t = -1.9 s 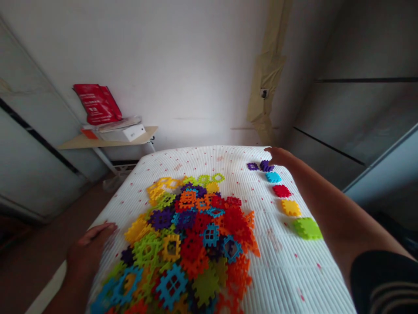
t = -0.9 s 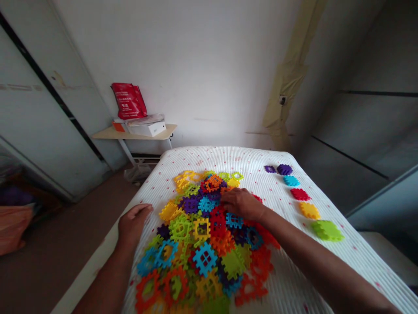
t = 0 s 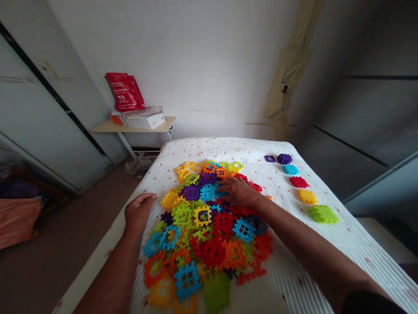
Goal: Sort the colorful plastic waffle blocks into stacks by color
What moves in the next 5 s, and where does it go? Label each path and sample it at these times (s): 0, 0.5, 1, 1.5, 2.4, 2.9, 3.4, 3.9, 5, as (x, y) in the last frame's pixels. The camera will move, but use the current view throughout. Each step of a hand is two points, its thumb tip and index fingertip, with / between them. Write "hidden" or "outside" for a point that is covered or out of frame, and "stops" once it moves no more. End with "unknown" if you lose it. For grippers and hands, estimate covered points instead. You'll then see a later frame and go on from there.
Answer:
solid light blue waffle block: hidden hidden (218, 186) (218, 186) (218, 186) (227, 193) (229, 179) (242, 171) (246, 261)
pile of mixed-color waffle blocks: (206, 227) (206, 227) (207, 227) (207, 225) (207, 225) (211, 223) (213, 221) (213, 221) (217, 219)
left hand: (155, 197)/(154, 196) (156, 197)/(154, 196) (156, 197)/(155, 196) (155, 196)/(155, 196) (163, 191)/(164, 191) (222, 201)/(223, 192) (227, 185)/(231, 170) (239, 179)/(243, 169) outside/(176, 263)
right hand: (222, 198)/(217, 195) (215, 209)/(209, 204) (234, 190)/(229, 187) (223, 170)/(219, 166) (231, 190)/(228, 191) (260, 186)/(258, 186) (255, 184)/(251, 179) (247, 179)/(239, 164) (259, 264)/(239, 239)

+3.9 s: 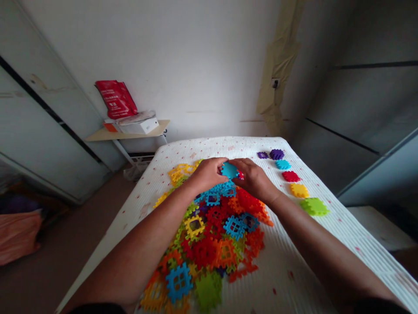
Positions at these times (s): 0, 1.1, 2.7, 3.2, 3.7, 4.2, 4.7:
solid light blue waffle block: (229, 170) (232, 257) (289, 158) (283, 161) stops
pile of mixed-color waffle blocks: (204, 224) (208, 220) (208, 205) (208, 205) (208, 205) (208, 205) (207, 211)
left hand: (227, 178)/(231, 168) outside/(167, 266) unknown
right hand: (235, 178)/(226, 163) (246, 261)/(224, 238) (294, 164)/(286, 154) (289, 166)/(278, 158) (289, 165)/(279, 157) (273, 198)/(269, 199) (268, 202)/(266, 204)

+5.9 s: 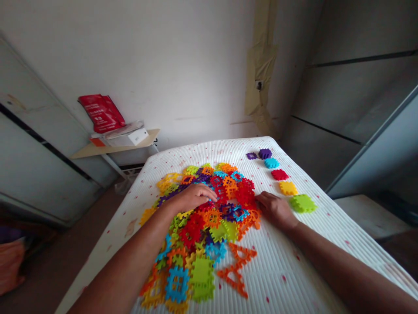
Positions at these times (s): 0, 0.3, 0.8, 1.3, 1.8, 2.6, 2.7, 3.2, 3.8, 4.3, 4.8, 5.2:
solid lime green waffle block: (202, 271) (202, 271) (202, 271) (202, 271) (202, 271) (202, 271) (202, 271) (202, 271) (202, 271) (202, 271) (204, 285) (188, 236)
pile of mixed-color waffle blocks: (196, 220) (196, 221) (199, 219) (199, 221) (199, 225) (198, 225) (199, 225) (199, 225) (195, 228) (190, 224) stops
left hand: (207, 199)/(216, 204) (194, 198)/(204, 198) (188, 225)/(203, 222) (174, 225)/(187, 225) (186, 258)/(199, 252) (183, 247)/(195, 231) (184, 248)/(195, 231) (186, 246)/(190, 227) (171, 242)/(182, 230) (215, 293)/(216, 290) (197, 281)/(202, 284) (179, 236)/(180, 230)
right hand: (258, 203)/(257, 206) (257, 203)/(256, 205) (259, 203)/(256, 204) (258, 203)/(255, 203) (257, 204)/(255, 202) (257, 203)/(255, 202) (257, 204)/(255, 202) (258, 203)/(256, 202) (258, 202)/(256, 202) (257, 201)/(257, 203) (257, 202)/(257, 203) (254, 202)/(250, 199)

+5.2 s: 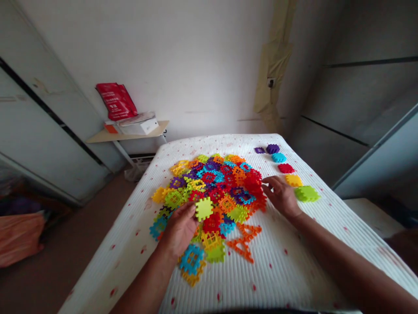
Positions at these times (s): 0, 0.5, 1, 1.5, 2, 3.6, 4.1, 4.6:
solid lime green waffle block: (204, 208) (211, 210) (303, 183) (310, 189) (308, 192) stops
solid lime green waffle block: (239, 214) (239, 214) (239, 214) (239, 214) (240, 212) (249, 197) (310, 187) (308, 189)
left hand: (197, 207)/(197, 203) (205, 207)/(206, 204) (211, 225)/(213, 219) (224, 222)/(230, 219) (231, 221)/(236, 221) (233, 212)/(230, 204) (191, 213)/(190, 206) (191, 211)/(191, 206)
right hand: (262, 187)/(258, 185) (211, 223)/(208, 199) (300, 193)/(292, 177) (314, 196)/(301, 184) (311, 197)/(297, 181) (250, 209)/(246, 186) (320, 196)/(303, 181) (318, 198)/(300, 183)

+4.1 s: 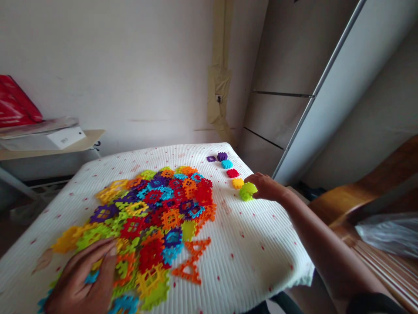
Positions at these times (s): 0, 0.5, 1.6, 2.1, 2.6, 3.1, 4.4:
pile of mixed-color waffle blocks: (140, 224) (140, 224) (140, 224) (141, 228) (139, 232) stops
left hand: (116, 255)/(114, 244) (116, 252)/(117, 244) (118, 251)/(124, 243) (118, 253)/(124, 243) (117, 253)/(122, 244) (114, 253)/(120, 244) (57, 247)/(66, 236)
right hand: (256, 195)/(244, 184) (255, 197)/(243, 186) (245, 198)/(234, 190) (194, 216)/(184, 213) (208, 197)/(199, 199) (200, 202)/(193, 206) (180, 232)/(174, 221)

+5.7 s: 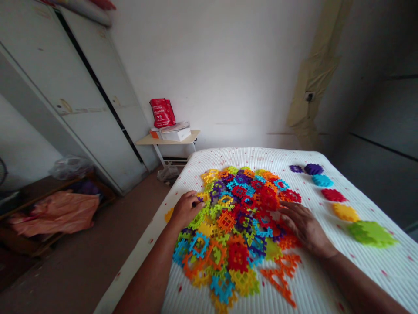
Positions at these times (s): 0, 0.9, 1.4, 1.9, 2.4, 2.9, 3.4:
solid lime green waffle block: (272, 250) (272, 250) (272, 250) (272, 250) (272, 250) (276, 249) (268, 225)
left hand: (202, 203)/(200, 205) (192, 198)/(193, 197) (188, 196)/(189, 196) (177, 197)/(178, 196) (214, 233)/(217, 231) (275, 258)/(272, 256) (260, 224)/(262, 226)

